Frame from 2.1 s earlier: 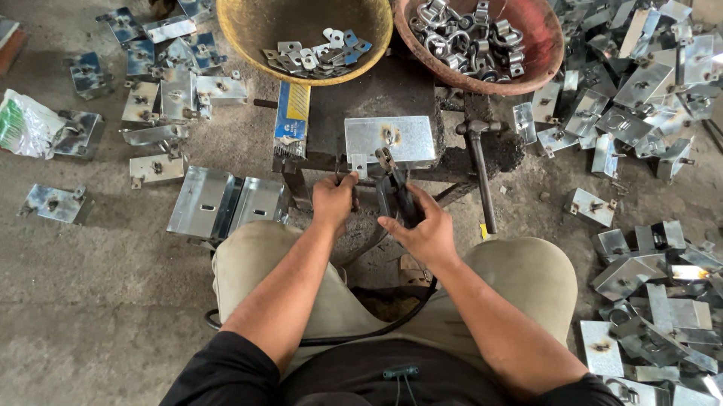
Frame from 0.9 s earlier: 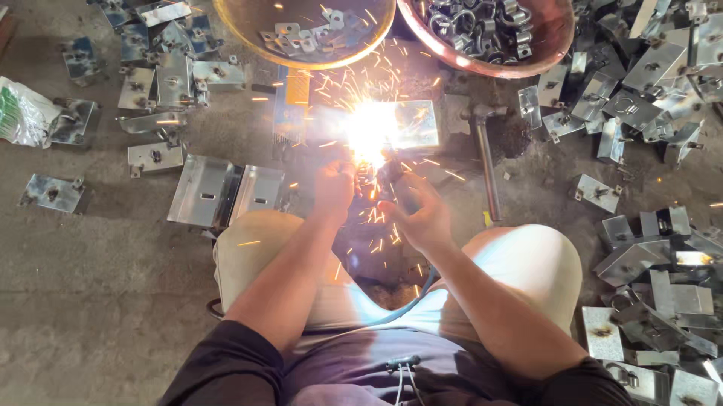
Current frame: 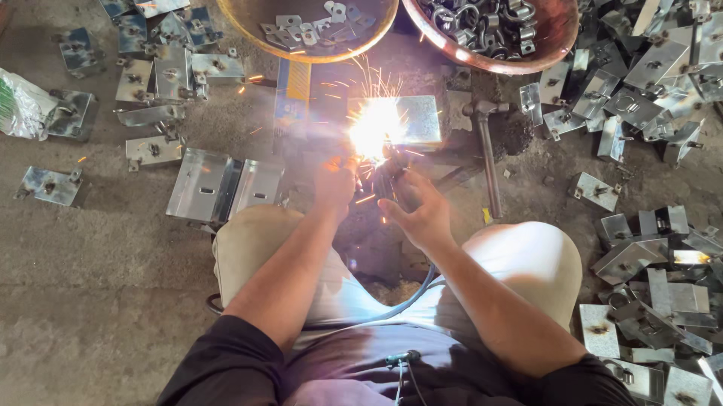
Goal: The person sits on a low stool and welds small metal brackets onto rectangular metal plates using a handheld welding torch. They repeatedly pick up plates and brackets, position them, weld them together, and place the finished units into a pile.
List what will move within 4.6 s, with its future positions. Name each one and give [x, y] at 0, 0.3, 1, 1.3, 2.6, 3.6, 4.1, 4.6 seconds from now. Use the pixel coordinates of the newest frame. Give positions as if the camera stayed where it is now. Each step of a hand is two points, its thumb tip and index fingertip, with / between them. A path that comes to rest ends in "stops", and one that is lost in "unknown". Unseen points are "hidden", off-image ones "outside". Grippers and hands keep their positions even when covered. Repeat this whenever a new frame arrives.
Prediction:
black welding electrode holder: [392, 177] [394, 178] [412, 169] [417, 173] [480, 211] [461, 212] stops
thin welding rod: hidden hidden hidden hidden hidden hidden [266, 171] [136, 265]
left hand: [357, 157]/[358, 166] [357, 155]/[359, 170] [357, 154]/[357, 166] [358, 154]/[359, 167] [275, 139]/[267, 141] [263, 132]/[257, 137] [274, 220]/[259, 218] [199, 229]/[195, 227]
right hand: [382, 205]/[406, 173] [382, 205]/[408, 171] [419, 180]/[416, 161] [446, 169]/[416, 171] [461, 220]/[483, 196] [444, 226]/[468, 193] [441, 230]/[463, 195] [434, 223]/[459, 196]

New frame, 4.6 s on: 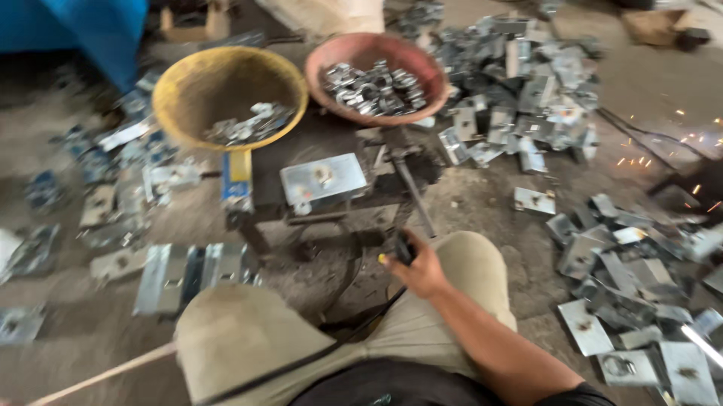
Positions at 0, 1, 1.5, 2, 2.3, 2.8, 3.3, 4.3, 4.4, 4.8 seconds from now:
black welding electrode holder: [402, 246] [399, 255] [406, 253] [416, 257] [454, 255] [317, 318] [260, 336] [235, 347] [245, 340] [243, 346]
thin welding rod: [107, 373] [350, 269] [344, 275] [348, 254] [327, 254] [280, 254] [238, 275] [208, 273] [223, 280] [220, 283]
left hand: [169, 322]/[166, 322] [329, 296]/[328, 287] [320, 307]/[303, 308] [308, 280]/[291, 290] [276, 220]/[266, 218] [359, 291]/[362, 274] [354, 298]/[351, 278] [350, 286]/[352, 271] stops
right hand: [384, 260]/[401, 232] [388, 272]/[398, 246] [397, 273]/[400, 244] [407, 276]/[402, 261] [451, 243]/[458, 235] [329, 361]/[326, 285] [281, 375]/[248, 308] [263, 382]/[223, 319] [269, 374]/[232, 310] [269, 385]/[234, 319]

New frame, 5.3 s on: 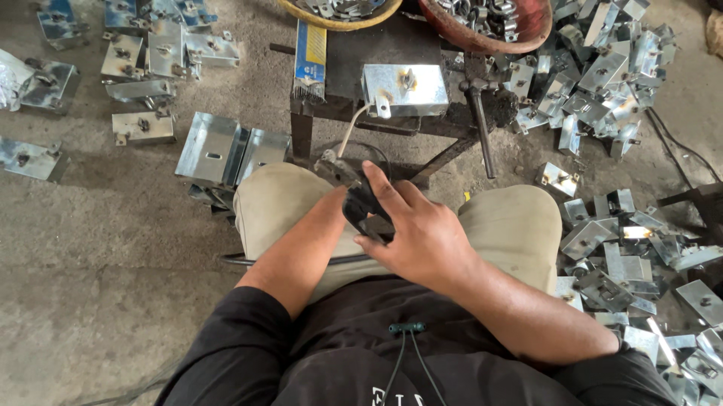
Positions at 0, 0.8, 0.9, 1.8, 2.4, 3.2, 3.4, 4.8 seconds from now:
black welding electrode holder: [359, 196] [468, 157] [467, 163] [379, 206] [378, 210] [376, 208] [373, 208] [370, 211]
thin welding rod: [349, 130] [427, 96] [421, 100] [361, 131] [363, 138] stops
left hand: [386, 205]/[391, 198] [376, 200]/[384, 186] [373, 199]/[383, 184] [380, 196]/[378, 190] [380, 192]/[379, 187] [386, 189]/[385, 186] [385, 195]/[382, 189] [381, 194]/[382, 184]
right hand: [363, 243]/[370, 159] [427, 196]/[476, 127] [422, 199]/[456, 143] [385, 240]/[386, 176] [384, 249]/[382, 182] [384, 245]/[381, 182] [384, 247]/[376, 186] [383, 248]/[371, 185]

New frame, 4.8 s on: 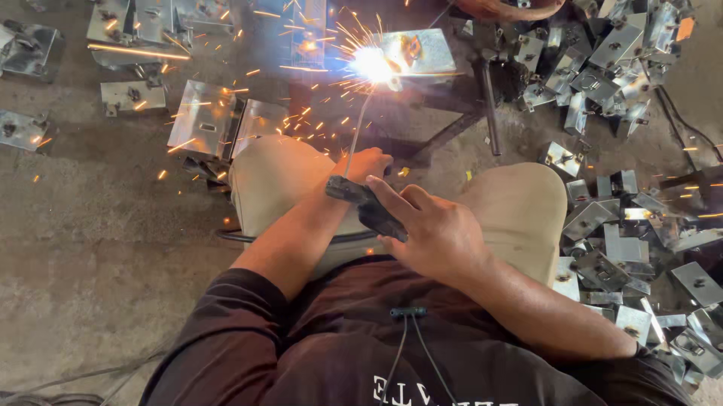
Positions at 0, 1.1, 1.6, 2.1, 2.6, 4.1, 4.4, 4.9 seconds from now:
black welding electrode holder: [369, 205] [616, 134] [554, 169] [558, 166] [549, 156] [554, 137] stops
small metal bracket with hole: [393, 85] [393, 85] [383, 94] [400, 9] [435, 45] hidden hidden [440, 29]
thin welding rod: [358, 129] [582, 25] [539, 77] [539, 78] [520, 77] [529, 78] [525, 76] [521, 71]
left hand: [382, 180]/[384, 170] [420, 179]/[417, 163] [454, 101]/[436, 65] [374, 116]/[357, 97] [358, 81]/[350, 44] [326, 80]/[329, 65] [327, 79]/[328, 65] [341, 83]/[338, 72]
right hand: [383, 243]/[371, 177] [639, 136]/[615, 114] [581, 167]/[559, 149] [581, 168]/[559, 147] [524, 156]/[558, 140] [522, 147]/[559, 122] stops

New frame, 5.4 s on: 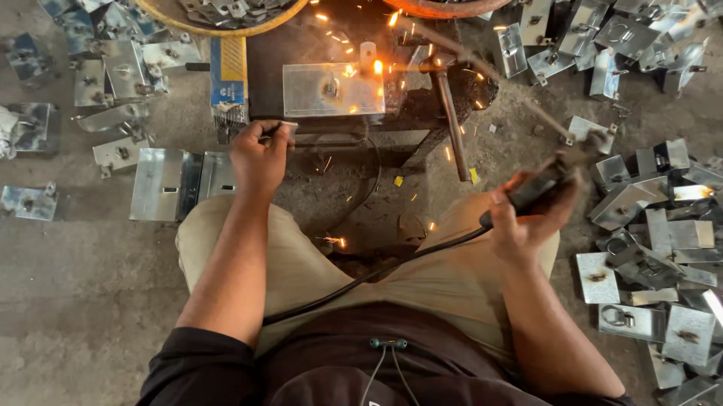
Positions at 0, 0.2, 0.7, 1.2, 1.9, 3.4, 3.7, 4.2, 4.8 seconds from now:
black welding electrode holder: [542, 185] [531, 188] [471, 227] [458, 234] [454, 233] [456, 221] [456, 219] [468, 223] [354, 275]
small metal bracket with hole: [287, 127] [283, 129] [267, 128] [256, 128] [256, 129] hidden hidden [263, 123] [238, 134]
thin welding rod: [503, 86] [479, 97] [397, 141] [387, 149] [383, 151] [394, 152] [393, 149] [427, 140] [310, 179]
left hand: [285, 127]/[282, 127] [287, 125]/[287, 124] [303, 124]/[306, 132] [307, 122]/[308, 134] [308, 124]/[310, 137] [308, 130]/[309, 126] [310, 124]/[314, 127] [310, 119]/[309, 132] [320, 125]/[325, 129]
right hand: [493, 193]/[552, 161] [483, 204]/[544, 167] [431, 248]/[486, 197] [421, 251]/[473, 197] [419, 251]/[470, 197] [421, 244]/[461, 196] [420, 242]/[458, 196] [426, 236]/[476, 191] [349, 299]/[366, 250]

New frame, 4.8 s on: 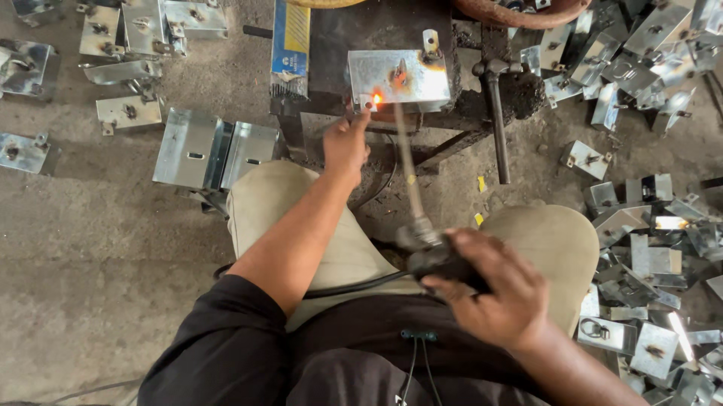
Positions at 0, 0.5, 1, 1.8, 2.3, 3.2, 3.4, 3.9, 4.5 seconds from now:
black welding electrode holder: [441, 257] [320, 265] [309, 247] [298, 244] [303, 237] [307, 238] [309, 236] [313, 234] [601, 153]
thin welding rod: [407, 160] [305, 173] [297, 172] [290, 168] [297, 162] [302, 165] [302, 163] [307, 162] [546, 15]
left hand: [366, 114]/[368, 119] [402, 204]/[397, 189] [403, 194]/[398, 186] [404, 187]/[398, 180] [407, 186]/[405, 173] [408, 184]/[406, 175] [405, 184]/[405, 176] [407, 184]/[406, 175] [417, 152]/[413, 128]
right hand: [429, 280]/[461, 234] [330, 291]/[324, 253] [320, 274]/[313, 237] [309, 268]/[301, 229] [316, 263]/[302, 225] [319, 261]/[310, 226] [320, 261]/[310, 223] [323, 258]/[316, 222] [619, 164]/[601, 143]

